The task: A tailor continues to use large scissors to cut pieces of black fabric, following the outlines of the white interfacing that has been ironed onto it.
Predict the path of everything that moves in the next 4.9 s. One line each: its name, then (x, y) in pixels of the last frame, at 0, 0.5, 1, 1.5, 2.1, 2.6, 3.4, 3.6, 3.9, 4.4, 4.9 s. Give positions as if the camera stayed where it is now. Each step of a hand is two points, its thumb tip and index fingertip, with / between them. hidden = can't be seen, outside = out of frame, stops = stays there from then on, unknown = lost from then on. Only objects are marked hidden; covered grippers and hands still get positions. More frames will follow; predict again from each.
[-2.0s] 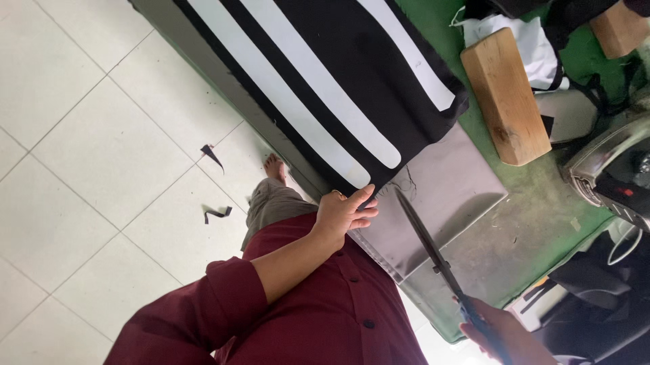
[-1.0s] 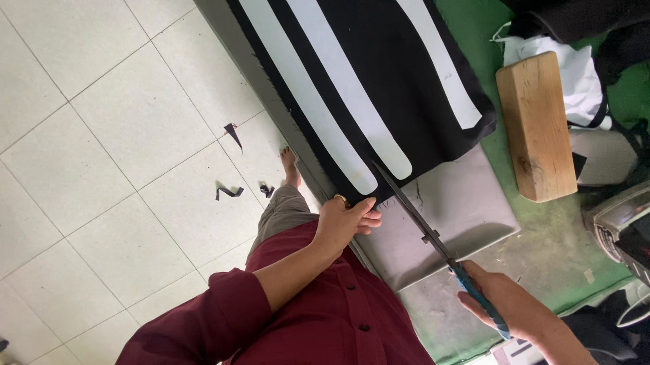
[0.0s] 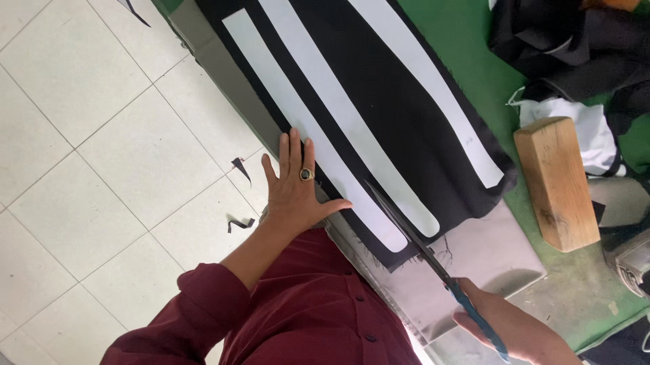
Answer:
large scissors with teal handles: (427, 253) (398, 220) (371, 185) (348, 155) (317, 119) (287, 74) (411, 194) (478, 271) (506, 298) (524, 296) (524, 296)
large black fabric with white interfacing strips: (391, 106) (391, 106) (391, 106) (391, 106) (391, 106) (391, 106) (391, 106) (391, 106) (391, 106) (391, 106) (402, 96)
left hand: (353, 208)/(308, 143) (352, 208)/(307, 142) (349, 206)/(306, 142) (282, 102)/(233, 39) (280, 102)/(228, 36) (281, 103)/(231, 38) (285, 105)/(239, 42) (313, 111)/(303, 72) (384, 162)/(390, 155) (320, 111)/(327, 85) (297, 110)/(311, 57)
right hand: (453, 300)/(463, 310) (421, 286)/(424, 271) (393, 255)/(401, 246) (374, 223)/(375, 212) (335, 186)/(338, 178) (309, 144)/(313, 138) (391, 238)/(416, 217) (431, 305)/(458, 313) (451, 328)/(502, 327) (471, 278)/(473, 272) (496, 224)/(500, 245)

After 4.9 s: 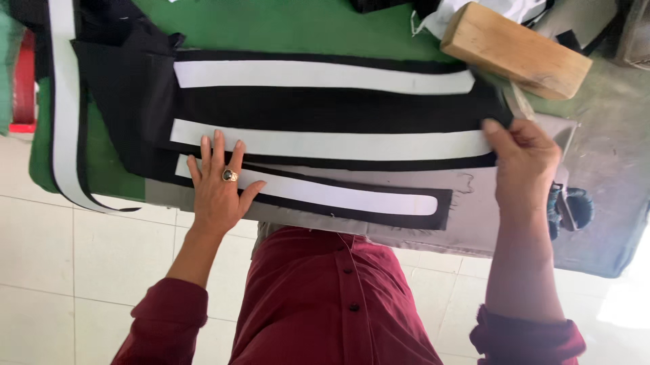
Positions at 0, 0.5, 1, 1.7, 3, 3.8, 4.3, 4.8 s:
large scissors with teal handles: (557, 188) (557, 188) (557, 188) (549, 161) (163, 254) (255, 282) (502, 242) (555, 171)
large black fabric with white interfacing strips: (325, 109) (317, 115) (317, 115) (334, 108) (318, 117) (346, 111) (380, 91) (380, 91)
narrow black collar piece with white interfacing: (307, 192) (320, 198) (382, 195) (362, 195) (362, 195) (362, 195) (362, 195) (364, 205)
left hand: (265, 190)/(240, 149) (226, 199)/(195, 166) (253, 195)/(238, 180) (198, 155)/(180, 172) (185, 174)/(178, 194) (176, 61)/(178, 75) (334, 172)/(336, 164) (397, 209)/(387, 206)
right hand: (480, 136)/(497, 149) (432, 214)/(442, 217) (514, 212)/(530, 209) (547, 235)/(581, 189) (177, 310)/(184, 309) (250, 329)/(266, 309) (467, 279)/(478, 289) (529, 240)/(562, 203)

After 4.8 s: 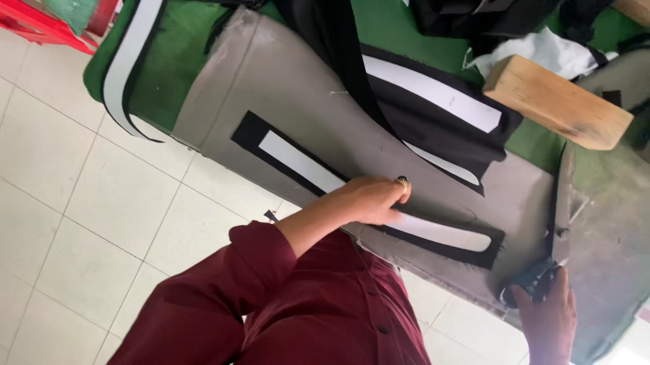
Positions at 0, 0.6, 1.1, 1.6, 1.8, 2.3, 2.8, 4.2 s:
large scissors with teal handles: (562, 233) (551, 236) (551, 236) (564, 249) (578, 268) (461, 287) (444, 274) (423, 252)
narrow black collar piece with white interfacing: (371, 203) (282, 85) (292, 127) (319, 147) (323, 159) (320, 155) (319, 151) (313, 152)
left hand: (400, 217)/(392, 210) (222, 27)/(183, 47) (316, 153)/(306, 157) (348, 236)/(369, 223) (399, 231)/(378, 250) (402, 233)/(395, 241) (396, 240)/(405, 227) (407, 249)/(384, 259)
right hand: (516, 294)/(559, 270) (366, 226)/(376, 227) (483, 265)/(502, 256) (549, 312)/(572, 282) (587, 335)/(567, 312) (495, 350)/(480, 330) (475, 332)/(473, 320) (457, 306)/(450, 297)

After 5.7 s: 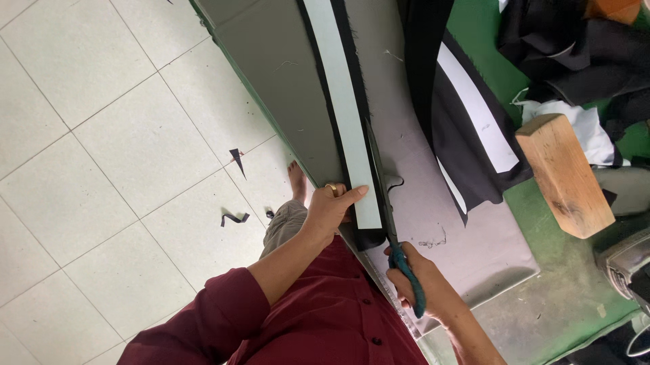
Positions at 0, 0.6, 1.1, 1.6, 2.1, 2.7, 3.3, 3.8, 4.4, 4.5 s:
large scissors with teal handles: (387, 211) (386, 215) (384, 220) (381, 202) (375, 182) (371, 144) (363, 105) (359, 82) (355, 56) (355, 66)
narrow black collar piece with white interfacing: (343, 96) (344, 115) (349, 133) (347, 131) (346, 130) (349, 132) (349, 135) (350, 134) (349, 134) (337, 134)
left hand: (365, 193)/(332, 207) (373, 223)/(349, 232) (352, 163)/(324, 180) (350, 165)/(319, 180) (351, 166)/(318, 182) (349, 168)/(335, 181) (351, 168)/(331, 182) (352, 167)/(330, 181) (351, 170)/(332, 181) (341, 175)/(324, 183)
right hand: (389, 273)/(384, 262) (387, 272)/(387, 265) (385, 284)/(388, 280) (380, 270)/(387, 268) (382, 249)/(388, 247) (373, 218)/(375, 216) (369, 183)/(376, 179) (370, 160)/(377, 156) (367, 135)/(378, 130) (369, 144)/(377, 142)

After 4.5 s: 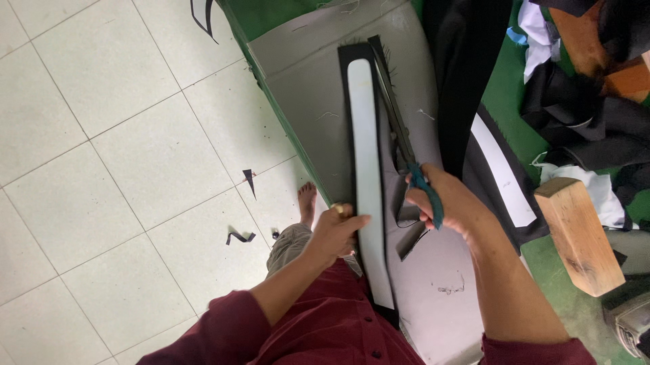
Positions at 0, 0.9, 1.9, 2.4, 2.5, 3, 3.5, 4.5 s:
large scissors with teal handles: (400, 134) (412, 253) (459, 279) (520, 352) (531, 351) (544, 356) (567, 335) (567, 335)
large black fabric with white interfacing strips: (481, 167) (481, 167) (481, 167) (481, 167) (481, 167) (481, 167) (481, 167) (469, 155)
narrow black collar piece with white interfacing: (368, 182) (333, 198) (325, 220) (486, 314) (521, 346) (332, 171) outside outside
left hand: (370, 221)/(351, 227) (342, 192)/(332, 173) (324, 221)/(321, 195) (430, 290)/(426, 274) (450, 311)/(448, 286) (332, 155)/(312, 150) outside (434, 73)/(451, 67)
right hand: (402, 199)/(408, 196) (427, 322)/(412, 293) (449, 319)/(462, 300) outside outside (514, 354)/(529, 340) (429, 266)/(444, 264) (556, 275)/(541, 274)

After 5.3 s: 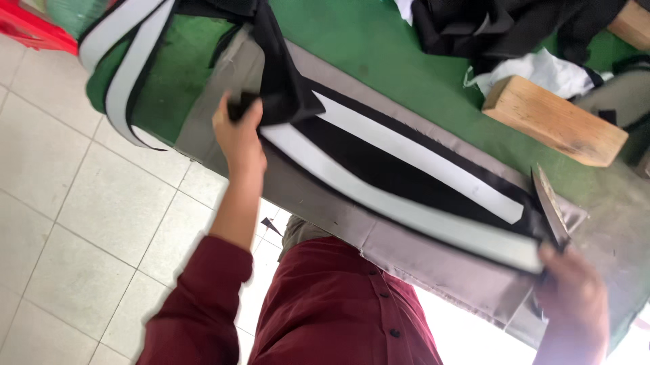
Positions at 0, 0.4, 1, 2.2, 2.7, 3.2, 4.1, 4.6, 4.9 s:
large scissors with teal handles: (558, 228) (558, 228) (558, 228) (579, 259) (548, 297) (509, 280) (481, 272) (435, 242) (418, 230)
large black fabric with white interfacing strips: (391, 177) (422, 97) (356, 142) (362, 149) stops
right hand: (532, 272)/(541, 249) (567, 230)/(571, 231) (455, 251)/(457, 263) (593, 334)/(587, 296) (603, 355)/(574, 323) (561, 330)/(546, 306) (512, 309)/(506, 290) (489, 291)/(486, 283) (466, 285)/(471, 272)

